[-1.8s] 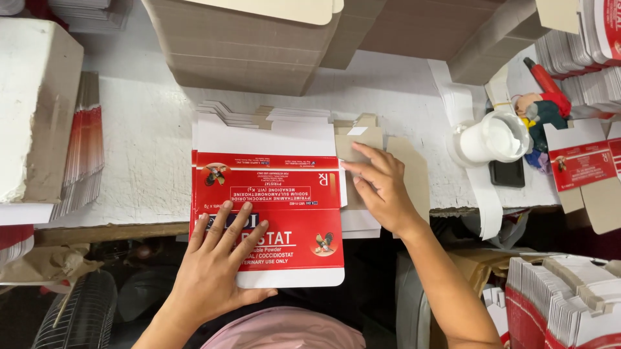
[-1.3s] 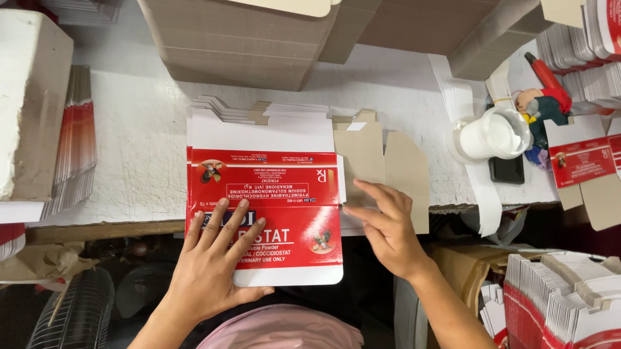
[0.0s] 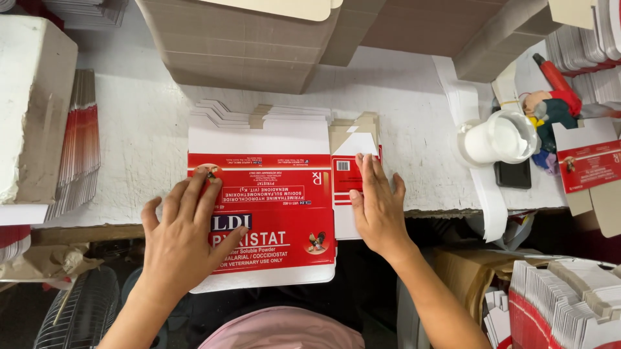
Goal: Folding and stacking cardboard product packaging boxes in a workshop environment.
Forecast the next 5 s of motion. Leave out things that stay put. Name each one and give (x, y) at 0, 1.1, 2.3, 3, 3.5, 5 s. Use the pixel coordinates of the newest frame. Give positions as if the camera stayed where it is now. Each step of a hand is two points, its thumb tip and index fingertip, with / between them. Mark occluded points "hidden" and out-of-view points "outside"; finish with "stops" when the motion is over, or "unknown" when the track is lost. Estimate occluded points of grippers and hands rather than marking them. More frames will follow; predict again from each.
red and white Pyristat carton: (279, 202) (272, 208) (282, 263) hidden hidden hidden
red and white Pyristat carton: (296, 7) outside (208, 196) (280, 214) (274, 203) (276, 200)
left hand: (242, 231)/(212, 183) (340, 226)/(335, 181) (328, 247)/(315, 209) (227, 230)/(232, 191) (230, 224)/(202, 178) (285, 302)/(276, 233)
right hand: (353, 191)/(369, 153) outside (336, 185)/(342, 147) (349, 174)/(370, 129) (337, 184)/(373, 127) (506, 159)/(548, 128)

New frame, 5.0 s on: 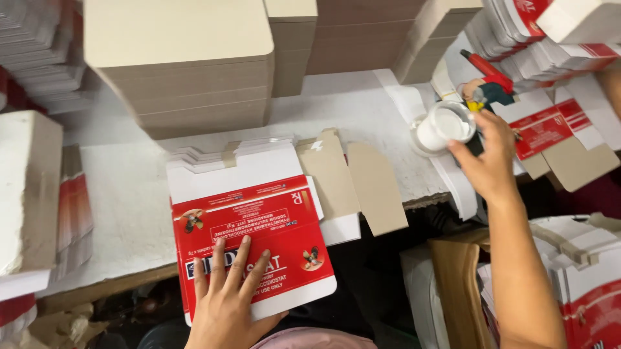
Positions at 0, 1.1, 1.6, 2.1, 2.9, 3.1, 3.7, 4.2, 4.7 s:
left hand: (286, 312)/(266, 250) (278, 318)/(265, 254) (279, 307)/(265, 249) (280, 309)/(264, 252) (275, 304)/(257, 247) stops
right hand: (453, 145)/(477, 113) (506, 129)/(491, 107) outside outside (502, 124)/(529, 94) (447, 154)/(467, 120) (426, 144)/(441, 129) (433, 147)/(442, 132) (325, 187)/(315, 179)

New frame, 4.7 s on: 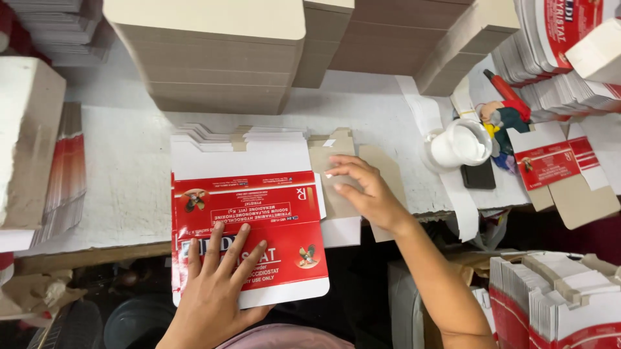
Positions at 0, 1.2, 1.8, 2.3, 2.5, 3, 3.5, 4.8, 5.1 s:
red and white Pyristat carton: (286, 14) (286, 14) (286, 14) (286, 14) (286, 14) (286, 14) (286, 14) outside outside
left hand: (274, 304)/(263, 240) (271, 303)/(262, 242) (272, 301)/(261, 242) (273, 305)/(250, 230) (221, 244)/(201, 203) (226, 245)/(202, 203) (236, 241)/(209, 195) (320, 228)/(314, 188) (320, 229)/(312, 189)
right hand: (338, 188)/(329, 178) (344, 223)/(326, 217) (335, 192)/(318, 181) (409, 194)/(405, 170) (416, 194)/(422, 154) (333, 203)/(340, 168) (331, 204)/(342, 168) outside outside

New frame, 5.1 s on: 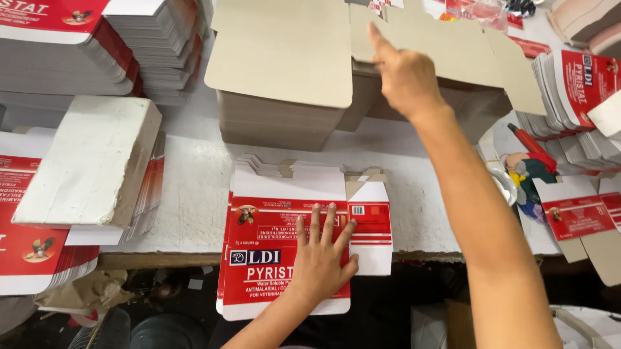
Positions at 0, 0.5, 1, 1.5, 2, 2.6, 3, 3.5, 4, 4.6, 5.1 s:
red and white Pyristat carton: (303, 236) (297, 272) (283, 296) (283, 296) hidden hidden hidden hidden hidden hidden hidden
red and white Pyristat carton: (359, 48) (279, 180) (253, 232) (256, 215) (315, 235) (314, 234) (312, 233) (312, 235) (310, 233) (306, 232) (313, 234)
left hand: (355, 257)/(351, 219) (356, 257)/(346, 226) (350, 260)/(348, 244) (289, 286)/(295, 265) (271, 246)/(260, 213) (271, 245)/(257, 210) (273, 236)/(261, 198) (293, 319)/(297, 251) (290, 312)/(298, 246) (287, 310)/(293, 246) (296, 307)/(294, 250)
right hand: (382, 65)/(369, 29) (335, 211)/(337, 195) (354, 235)/(374, 198) (351, 234)/(378, 195) (379, 219)/(405, 182) (362, 219)/(383, 179) (362, 217)/(384, 178) (406, 206)/(436, 172) (472, 200)/(493, 190) (498, 213)/(491, 199) (372, 215)/(364, 205)

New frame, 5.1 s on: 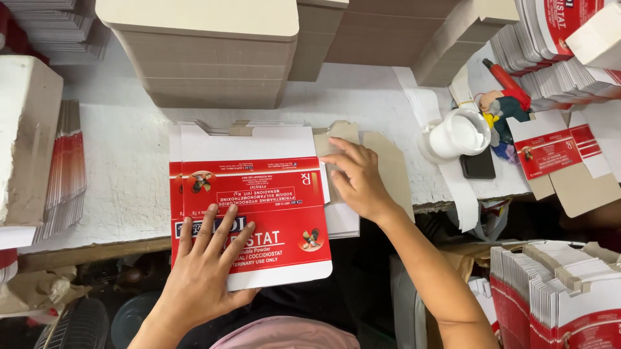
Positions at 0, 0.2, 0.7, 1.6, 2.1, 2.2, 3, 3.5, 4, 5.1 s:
red and white Pyristat carton: (270, 204) (269, 203) (269, 200) (263, 201) (264, 198) (263, 200) (247, 209) (243, 204) (243, 210) (164, 176)
red and white Pyristat carton: (281, 12) (281, 12) (281, 12) (281, 12) (281, 12) (281, 12) (281, 12) outside outside (202, 183)
left hand: (260, 284)/(248, 224) (261, 283)/(249, 225) (263, 283)/(250, 224) (226, 235)/(207, 195) (224, 233)/(206, 193) (229, 224)/(207, 184) (318, 215)/(314, 176) (314, 212)/(310, 173) (312, 214)/(309, 174) (215, 250)/(209, 212)
right hand: (334, 174)/(324, 164) (336, 174)/(326, 169) (348, 211)/(330, 203) (338, 191)/(347, 156) (335, 190)/(344, 155) (334, 190)/(344, 155) (350, 30)/outside outside outside (306, 185)/(323, 140)

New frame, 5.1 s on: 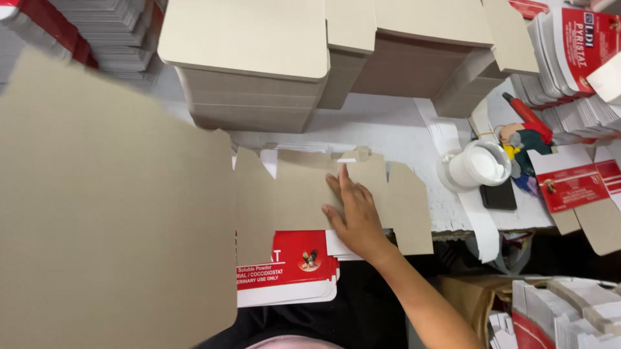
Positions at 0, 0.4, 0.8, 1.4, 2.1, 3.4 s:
red and white Pyristat carton: (233, 199) (295, 217) (295, 218) (293, 216) (290, 223) (282, 220)
left hand: (241, 263)/(237, 226) (261, 241)/(246, 197) (256, 243)/(235, 198) (291, 292)/(276, 221) (285, 308)/(273, 241) (248, 242)/(221, 200)
right hand: (326, 205)/(345, 163) (353, 189)/(371, 148) (347, 198)/(368, 153) (346, 194)/(366, 150) (359, 198)/(342, 190) (367, 204)/(374, 165)

